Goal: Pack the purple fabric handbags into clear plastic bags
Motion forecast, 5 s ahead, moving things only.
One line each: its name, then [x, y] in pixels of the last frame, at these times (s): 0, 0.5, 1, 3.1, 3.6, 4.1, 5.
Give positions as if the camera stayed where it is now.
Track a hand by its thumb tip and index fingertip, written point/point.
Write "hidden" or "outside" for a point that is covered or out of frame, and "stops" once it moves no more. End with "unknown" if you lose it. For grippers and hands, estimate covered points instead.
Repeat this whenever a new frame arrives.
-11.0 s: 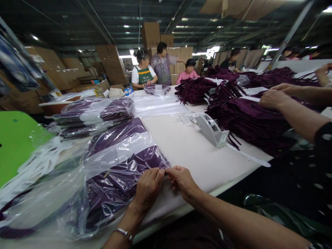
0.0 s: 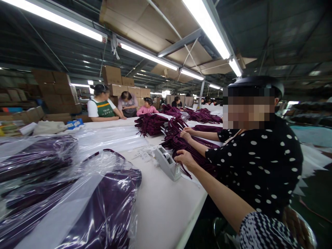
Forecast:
purple handbag in clear plastic bag: hidden hidden [43, 240] [79, 205] [85, 204] [88, 224] [92, 218]
piece of clear tape: hidden [181, 167] [174, 180] hidden hidden hidden hidden
right hand: [175, 158]/[177, 152] [180, 170]/[185, 168] [171, 189]/[175, 183] outside/[115, 240] [140, 232]/[139, 211] [153, 202]/[155, 177] [139, 216]/[132, 198]

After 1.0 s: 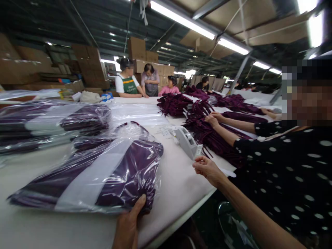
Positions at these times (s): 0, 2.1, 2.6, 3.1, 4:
purple handbag in clear plastic bag: [99, 173] [119, 157] [122, 158] [126, 172] [126, 169]
right hand: [192, 166]/[196, 162] [142, 203]/[144, 189] [163, 189]/[161, 175] [175, 172]/[178, 152] [160, 179]/[156, 164]

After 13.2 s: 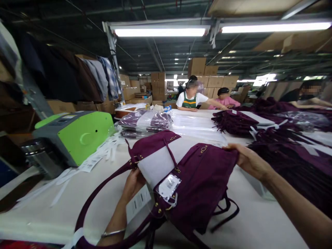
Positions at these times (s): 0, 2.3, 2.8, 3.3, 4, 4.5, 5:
purple handbag with white paper band: [174, 173] [185, 191] [182, 193] [183, 192] [181, 190] [177, 183] [170, 190]

